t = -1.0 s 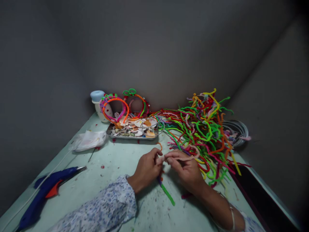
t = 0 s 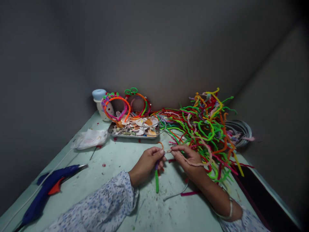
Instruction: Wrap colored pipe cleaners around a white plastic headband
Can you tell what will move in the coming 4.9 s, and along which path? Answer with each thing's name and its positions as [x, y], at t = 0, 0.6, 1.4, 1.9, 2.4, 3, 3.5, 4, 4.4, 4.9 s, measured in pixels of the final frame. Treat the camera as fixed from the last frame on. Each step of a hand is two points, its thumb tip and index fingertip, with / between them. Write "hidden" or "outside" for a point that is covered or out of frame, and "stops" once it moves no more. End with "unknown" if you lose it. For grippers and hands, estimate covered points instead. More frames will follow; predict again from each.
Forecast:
pale pink pipe cleaner: [199, 165] [198, 166] [197, 166] [198, 166] [196, 167] [194, 166] [195, 167] [195, 169] stops
left hand: [166, 152]/[165, 155] [163, 154]/[166, 152] [165, 154]/[166, 152] [166, 154]/[166, 151] [166, 155]/[166, 154] [165, 155]/[165, 160] [164, 155]/[165, 159] [165, 155]/[166, 159] stops
right hand: [174, 153]/[172, 150] [173, 153]/[171, 151] [172, 154]/[168, 153] [172, 155]/[168, 153] [171, 156]/[168, 155] [170, 157]/[166, 155] [170, 157]/[167, 154] [169, 157]/[166, 156] stops

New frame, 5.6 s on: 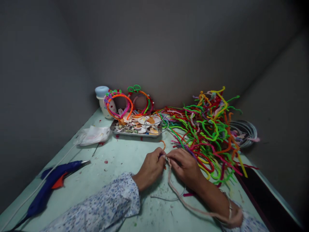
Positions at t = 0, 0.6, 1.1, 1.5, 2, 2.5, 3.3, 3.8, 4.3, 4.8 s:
pale pink pipe cleaner: [191, 208] [180, 212] [175, 211] [175, 211] [184, 212] [183, 207] [182, 206] [181, 205] [179, 200] [184, 205]
right hand: [172, 160]/[166, 158] [170, 156]/[170, 157] [170, 157]/[170, 157] [170, 158]/[170, 158] [170, 159]/[169, 157] [172, 159]/[169, 158] [172, 159]/[169, 159] [172, 159]/[170, 160] [172, 158]/[171, 159] [173, 153]/[170, 155]

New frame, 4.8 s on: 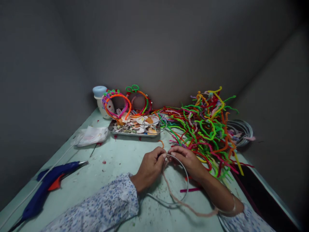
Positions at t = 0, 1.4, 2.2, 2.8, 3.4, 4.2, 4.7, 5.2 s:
pale pink pipe cleaner: [182, 204] [183, 178] [184, 180] [195, 188] [173, 154] [170, 155] [170, 153] [170, 149]

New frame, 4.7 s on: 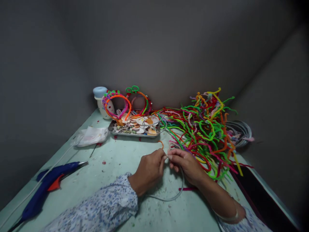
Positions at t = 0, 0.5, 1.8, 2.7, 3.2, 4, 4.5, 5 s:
white plastic headband partly wrapped in green and purple: [178, 164] [178, 164] [178, 165] [176, 169] [176, 163] [176, 155] [179, 159] [179, 160]
pale pink pipe cleaner: [170, 153] [170, 148] [173, 139] [180, 166] [191, 154] [181, 128] [177, 144] [196, 175]
left hand: [165, 157]/[165, 160] [165, 157]/[165, 161] [165, 155]/[165, 162] [164, 157]/[164, 163] [166, 155]/[167, 160] [161, 147]/[163, 150] [165, 152]/[168, 154] [165, 152]/[169, 154]
right hand: [168, 155]/[167, 156] [169, 155]/[168, 156] [169, 157]/[167, 156] [175, 166]/[166, 166] [186, 147]/[187, 135] [222, 124]/[213, 123] [180, 144]/[177, 139] [173, 149]/[171, 155]

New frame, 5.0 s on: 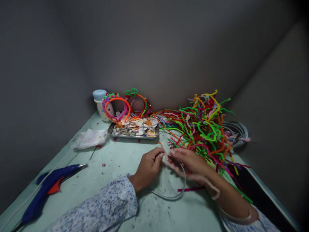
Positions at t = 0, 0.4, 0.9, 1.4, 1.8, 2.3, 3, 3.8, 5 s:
pale pink pipe cleaner: [194, 177] [185, 186] [178, 204] [173, 198] [177, 199] [180, 201] [187, 198] [184, 189] [184, 177]
left hand: [163, 154]/[167, 157] [166, 161]/[171, 161] [167, 162]/[172, 162] [166, 161]/[171, 164] [165, 161]/[169, 163] [166, 162]/[169, 163] [165, 156]/[166, 156] [164, 154]/[165, 156] [166, 153]/[163, 157]
right hand: [171, 151]/[170, 157] [170, 158]/[173, 160] [172, 162]/[173, 162] [172, 161]/[171, 162] [173, 161]/[171, 163] [172, 161]/[170, 163] [166, 160]/[166, 161] [165, 161]/[168, 163] [168, 157]/[165, 157]

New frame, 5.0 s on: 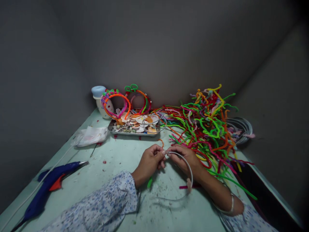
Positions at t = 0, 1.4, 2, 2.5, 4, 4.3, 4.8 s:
white plastic headband partly wrapped in green and purple: [180, 156] [180, 155] [179, 158] [179, 159] [178, 163] stops
pale pink pipe cleaner: [186, 174] [192, 180] [172, 149] [172, 148] [183, 155] [186, 161] [184, 159]

